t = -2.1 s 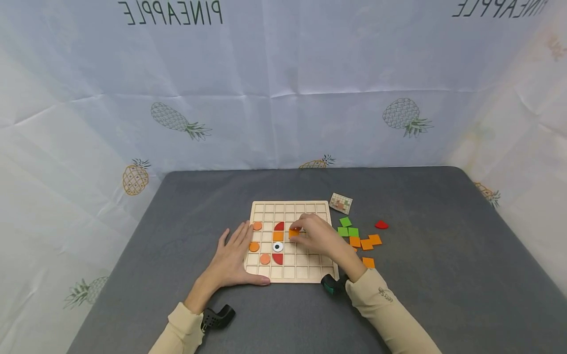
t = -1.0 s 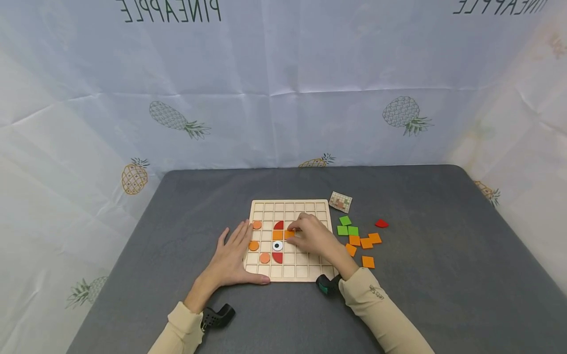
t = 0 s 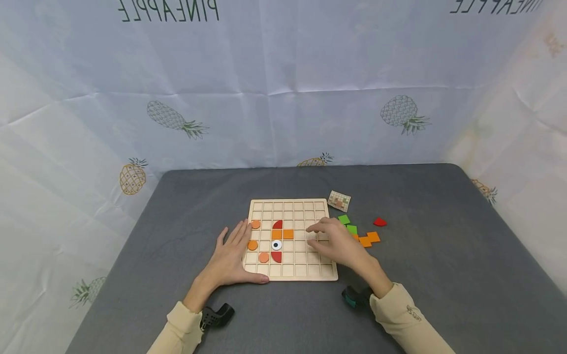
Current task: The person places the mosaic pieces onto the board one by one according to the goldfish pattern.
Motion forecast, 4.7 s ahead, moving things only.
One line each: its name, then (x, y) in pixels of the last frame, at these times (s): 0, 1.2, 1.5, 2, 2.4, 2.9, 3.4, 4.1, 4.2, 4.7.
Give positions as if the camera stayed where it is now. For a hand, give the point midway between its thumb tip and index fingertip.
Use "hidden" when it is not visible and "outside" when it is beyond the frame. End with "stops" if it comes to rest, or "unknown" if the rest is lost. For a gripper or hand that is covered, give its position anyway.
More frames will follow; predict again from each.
orange square tile: hidden (348, 249) (347, 250) (346, 251) (345, 252) (344, 247) (333, 244) (298, 242) (296, 242) (292, 244)
right hand: (308, 240) (347, 255) (346, 256) (345, 256) (344, 256) (343, 253) (332, 249) (295, 247) (293, 246) (288, 248)

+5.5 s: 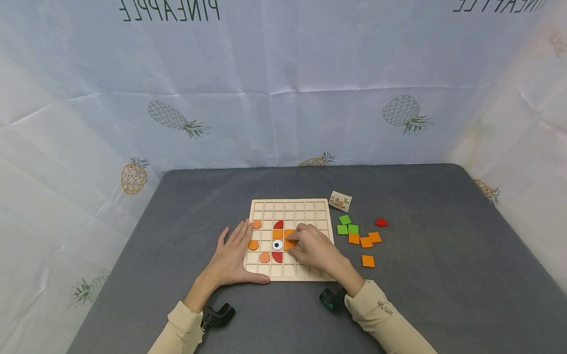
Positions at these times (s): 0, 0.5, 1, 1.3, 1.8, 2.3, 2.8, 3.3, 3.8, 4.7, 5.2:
orange square tile: (369, 261) (369, 261) (369, 261) (369, 261) (369, 261) (369, 261) (369, 261) (369, 261) (369, 261) (355, 258) (338, 253)
right hand: (286, 249) (287, 249) (292, 250) (301, 253) (333, 254) (353, 260) (359, 270) (362, 269) (365, 268) (353, 263) (335, 259)

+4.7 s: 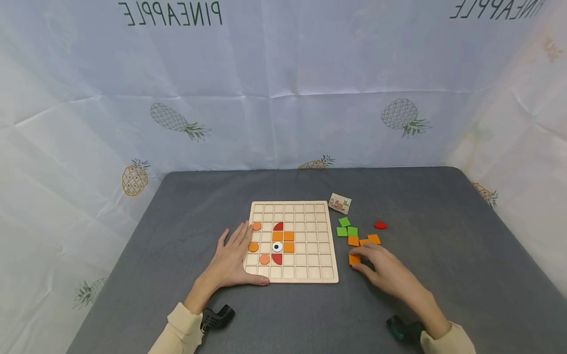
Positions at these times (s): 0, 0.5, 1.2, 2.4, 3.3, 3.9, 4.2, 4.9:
orange square tile: (354, 260) (338, 255) (295, 256) (288, 258) stops
right hand: (352, 265) (335, 261) (290, 262) (284, 263) (312, 244) (352, 243) (357, 246) (355, 249)

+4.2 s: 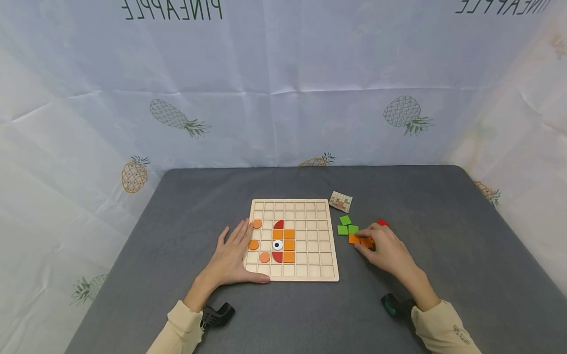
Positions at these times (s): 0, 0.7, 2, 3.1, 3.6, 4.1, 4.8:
orange square tile: (354, 239) (353, 241) (348, 239) (304, 234) stops
right hand: (357, 245) (356, 248) (351, 244) (305, 239) stops

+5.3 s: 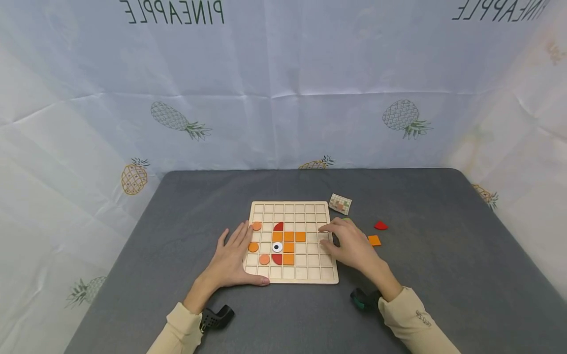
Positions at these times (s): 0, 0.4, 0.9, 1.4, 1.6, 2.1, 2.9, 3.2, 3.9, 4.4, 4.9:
orange square tile: (365, 246) (365, 246) (365, 246) (365, 246) (366, 247) (365, 248) (363, 247) (361, 248) (339, 246) (317, 246) (304, 247)
right hand: (322, 240) (342, 242) (357, 246) (362, 251) (363, 252) (363, 252) (360, 252) (358, 253) (337, 251) (313, 252) (299, 253)

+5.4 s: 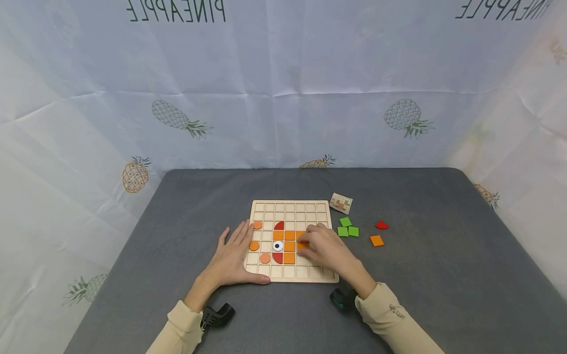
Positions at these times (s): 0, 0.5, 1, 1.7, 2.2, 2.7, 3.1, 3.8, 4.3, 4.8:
orange square tile: (377, 241) (377, 241) (377, 241) (377, 241) (377, 241) (377, 241) (377, 241) (376, 242) (371, 243) (360, 241)
right hand: (298, 252) (297, 252) (296, 252) (300, 250) (335, 243) (365, 243) (372, 246) (373, 247) (369, 246) (358, 244)

